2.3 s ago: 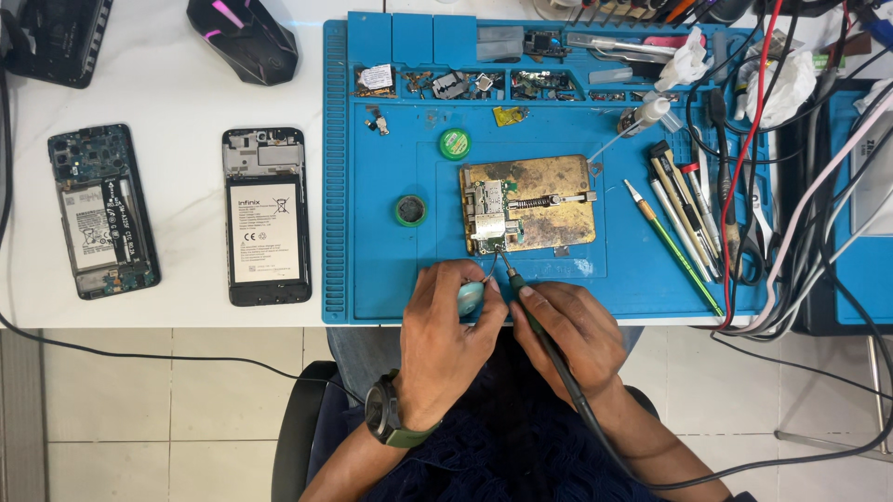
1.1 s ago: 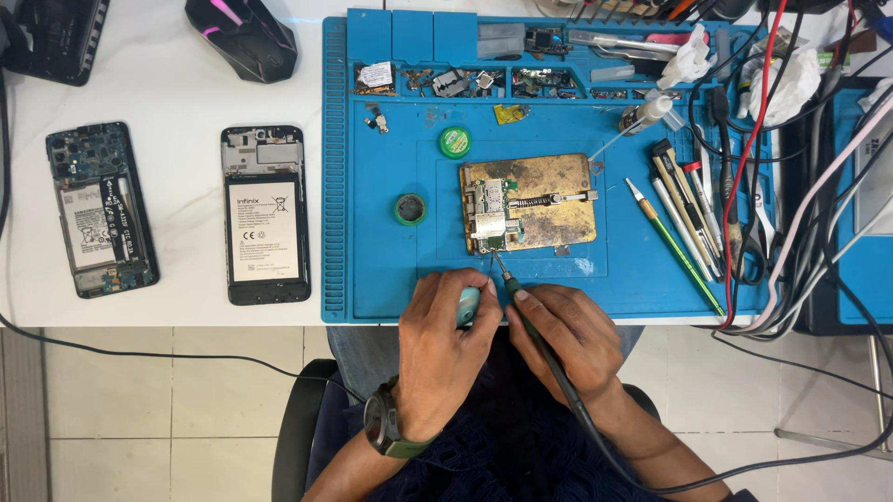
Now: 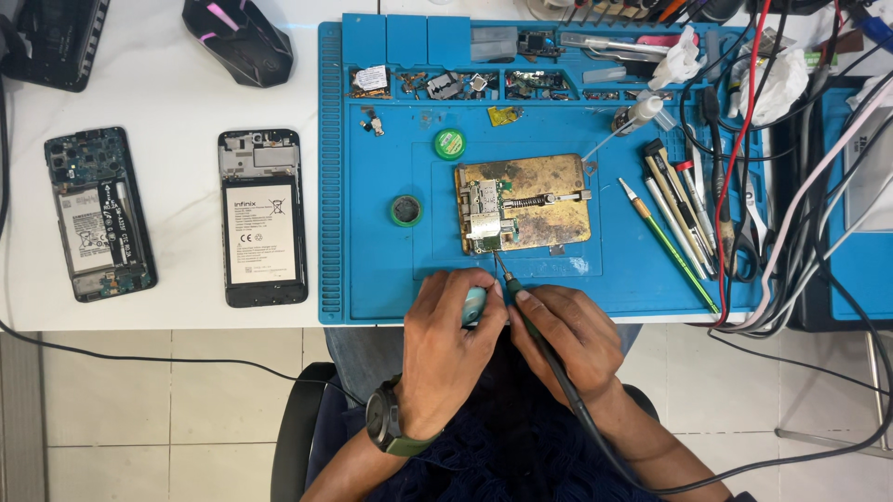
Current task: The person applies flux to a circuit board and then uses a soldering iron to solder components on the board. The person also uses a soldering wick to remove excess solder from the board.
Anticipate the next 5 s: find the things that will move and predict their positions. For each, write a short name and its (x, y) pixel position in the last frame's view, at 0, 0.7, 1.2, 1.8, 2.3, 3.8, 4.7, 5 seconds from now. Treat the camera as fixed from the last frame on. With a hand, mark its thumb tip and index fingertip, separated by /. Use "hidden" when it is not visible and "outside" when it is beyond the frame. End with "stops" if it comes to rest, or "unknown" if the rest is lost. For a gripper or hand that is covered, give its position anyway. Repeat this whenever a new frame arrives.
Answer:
green and black soldering iron: (533, 332) (609, 340) (635, 338) (712, 368) (774, 273) (786, 406) (763, 399) (753, 395)
teal solder wick spool: (473, 304) (462, 326) (471, 348) (472, 311) (486, 324) hidden hidden hidden
black-handled scissors: (741, 220) (741, 220) (741, 220) (741, 220) (752, 209) (718, 361) (666, 336) (659, 330)
left hand: (495, 295)/(493, 288) (486, 308)/(483, 306) (506, 334)/(500, 328) (501, 302)/(501, 295) (525, 320)/(530, 309) (621, 329)/(634, 312) (635, 336)/(638, 327) (630, 330)/(633, 321)
right hand: (509, 317)/(518, 299) (579, 318)/(596, 307) (612, 313)/(629, 301) (687, 356)/(705, 327) (757, 264)/(776, 239) (708, 457)/(753, 373) (669, 413)/(728, 368) (665, 402)/(719, 364)

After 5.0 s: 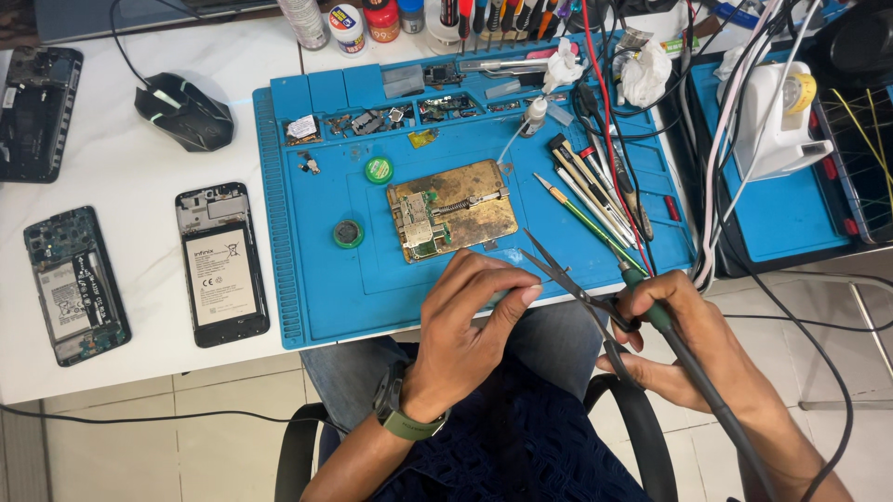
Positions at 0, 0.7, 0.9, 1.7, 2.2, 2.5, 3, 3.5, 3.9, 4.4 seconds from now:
green and black soldering iron: (673, 337) (737, 260) (703, 245) (720, 263) (723, 265) (724, 265) (725, 267) (732, 290) (583, 305) (537, 303)
teal solder wick spool: hidden (430, 296) (395, 302) hidden hidden hidden (425, 104) (412, 131) (414, 320) (410, 331)
black-handled scissors: (585, 297) (681, 208) (667, 196) (662, 184) stops
left hand: (534, 293)/(536, 284) (463, 282)/(461, 279) (428, 281)/(426, 279) (435, 97)/(440, 81) (432, 95)/(435, 86) (434, 98)/(434, 96) (439, 117)/(440, 108) (442, 138)/(437, 134) (457, 302)/(451, 301) (451, 323)/(455, 317)
right hand: (602, 362)/(639, 316) (679, 262)/(732, 236) (673, 241)/(702, 215) (684, 226)/(723, 224) (689, 226)/(726, 225) (690, 226)/(727, 227) (693, 228)/(727, 230) (702, 260)/(726, 259) (540, 292)/(542, 265) (472, 309)/(478, 270)

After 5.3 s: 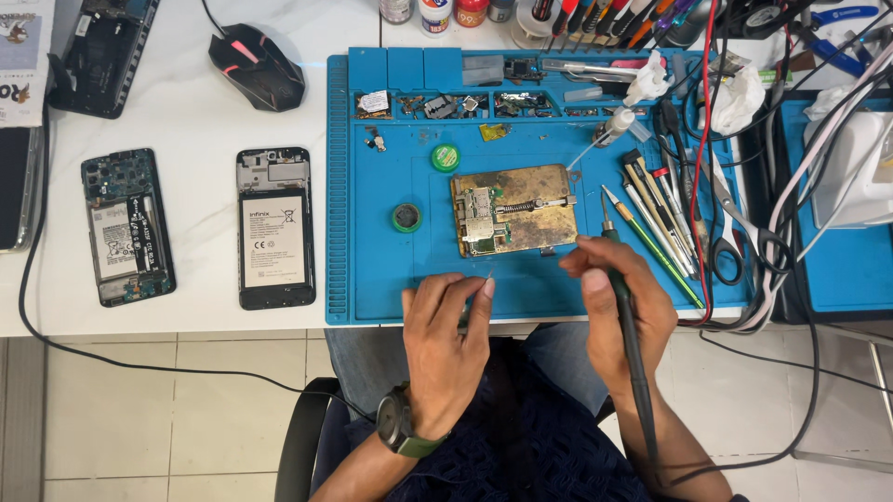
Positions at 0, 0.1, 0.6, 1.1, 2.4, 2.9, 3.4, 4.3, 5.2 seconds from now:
green and black soldering iron: (624, 304) (613, 316) (560, 323) (545, 315) (541, 317) stops
left hand: (491, 289)/(490, 287) (491, 281)/(491, 282) (490, 265)/(486, 275) (488, 262)/(484, 276) (488, 268)/(483, 275) (487, 268)/(482, 282) (488, 271)/(483, 281) (489, 288)/(481, 276) (484, 301)/(465, 282)
right hand: (589, 278)/(578, 244) (594, 287)/(573, 249) (532, 304)/(543, 285) (525, 310)/(533, 290) (524, 307)/(533, 286) stops

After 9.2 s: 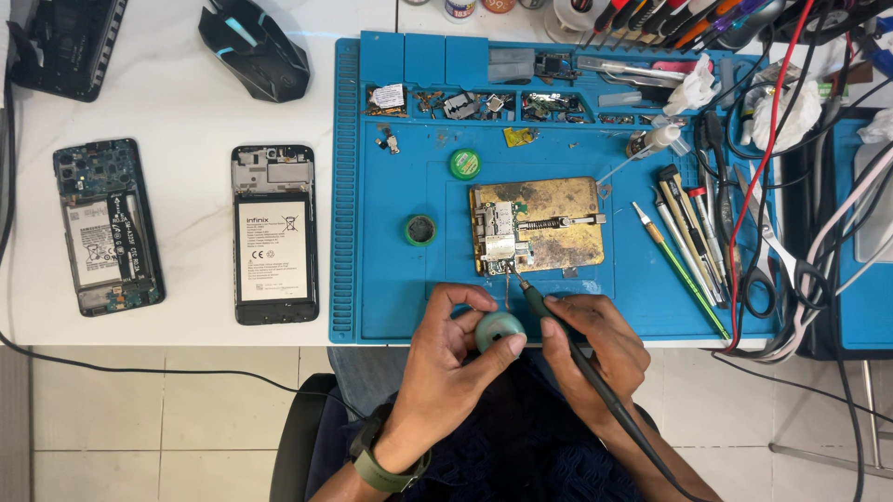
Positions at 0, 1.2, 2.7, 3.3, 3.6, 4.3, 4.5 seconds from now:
left hand: (519, 340)/(491, 313) (517, 340)/(495, 312) (511, 341)/(516, 297) (509, 336)/(512, 292) (509, 337)/(511, 291) (510, 342)/(511, 304) (508, 342)/(502, 309)

